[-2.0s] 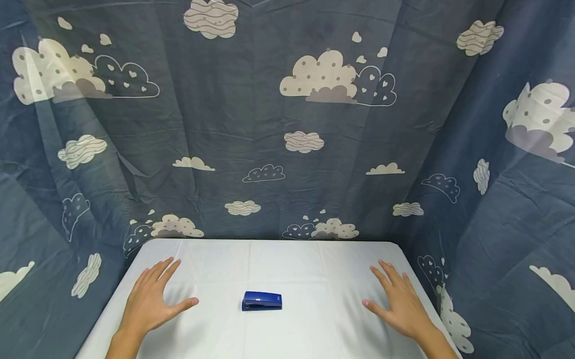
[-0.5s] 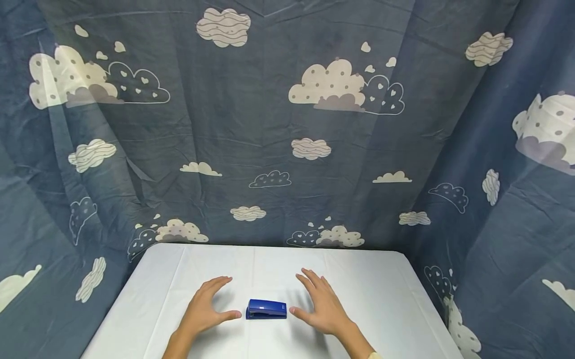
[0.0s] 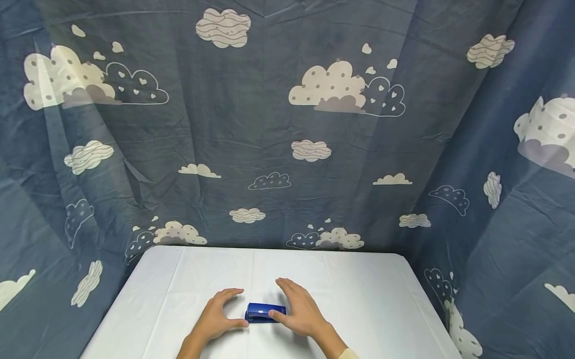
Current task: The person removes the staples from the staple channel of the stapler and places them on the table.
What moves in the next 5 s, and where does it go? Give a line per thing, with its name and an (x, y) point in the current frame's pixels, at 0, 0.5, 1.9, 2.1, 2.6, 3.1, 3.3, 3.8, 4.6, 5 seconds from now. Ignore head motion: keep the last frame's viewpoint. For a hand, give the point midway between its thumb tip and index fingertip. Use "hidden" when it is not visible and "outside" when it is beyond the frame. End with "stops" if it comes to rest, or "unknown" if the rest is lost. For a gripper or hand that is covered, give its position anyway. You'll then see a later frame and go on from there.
blue stapler: (266, 312) (264, 312) (267, 313) (268, 314) (273, 317) (277, 318) stops
left hand: (255, 303) (261, 308) stops
right hand: (282, 294) (272, 302) (275, 302) (279, 298) (293, 297) (305, 301) (309, 303) (315, 306) (316, 309) (311, 306)

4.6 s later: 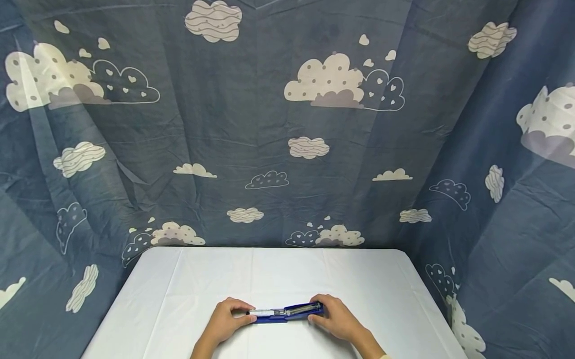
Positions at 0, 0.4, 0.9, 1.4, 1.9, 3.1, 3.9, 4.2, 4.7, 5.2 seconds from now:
silver staple strip: (268, 313) (268, 313) (268, 313) (268, 313) (268, 313) (266, 312) (267, 312) (272, 310) (284, 305) (302, 301)
right hand: (316, 308) (311, 306) (295, 302) (283, 312) (284, 315) (278, 309) (278, 309) (282, 306) (293, 303) (310, 298)

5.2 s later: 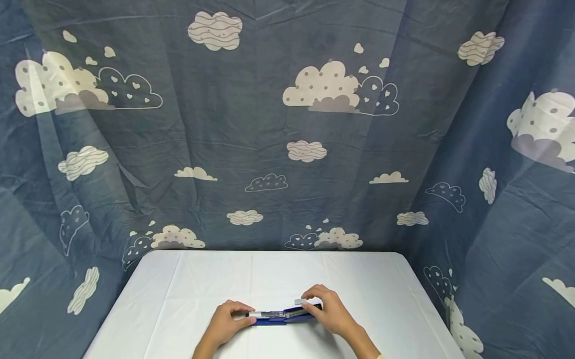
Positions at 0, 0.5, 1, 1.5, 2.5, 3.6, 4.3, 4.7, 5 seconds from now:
silver staple strip: (301, 302) (320, 302) (334, 305) (338, 315) stops
right hand: (309, 300) (328, 300) (342, 303) (346, 313) (345, 316) (349, 306) (321, 292) (299, 293) (288, 298)

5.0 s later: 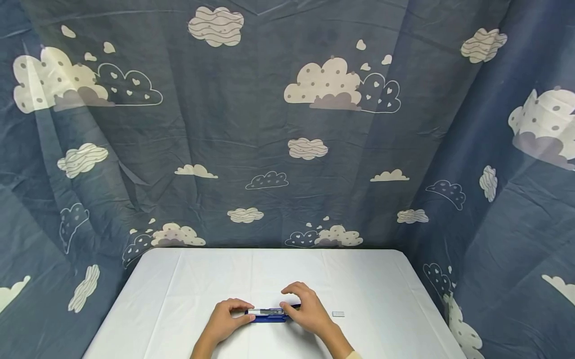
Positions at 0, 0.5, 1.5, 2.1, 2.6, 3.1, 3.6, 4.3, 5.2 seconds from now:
blue stapler: (275, 318) (276, 314) (267, 316) (266, 314) (264, 313) (268, 313) (268, 319) (274, 317) (277, 317)
silver staple strip: (254, 312) (254, 312) (255, 311) (252, 310) (252, 310) (254, 310) (261, 307) (277, 303) (312, 294)
right hand: (289, 296) (273, 307) (269, 316) (264, 309) (263, 309) (266, 307) (272, 304) (286, 300) (321, 292)

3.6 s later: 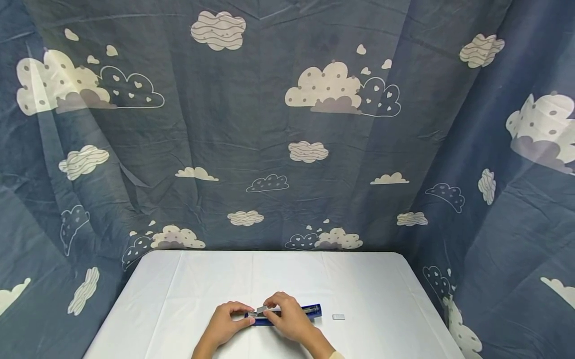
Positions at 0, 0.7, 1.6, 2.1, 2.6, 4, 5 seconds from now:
silver staple strip: (261, 309) (277, 305) (312, 296) (331, 294) (344, 295) (353, 310) (351, 315)
right hand: (272, 307) (287, 302) (321, 295) (341, 292) (353, 293) (363, 306) (361, 311)

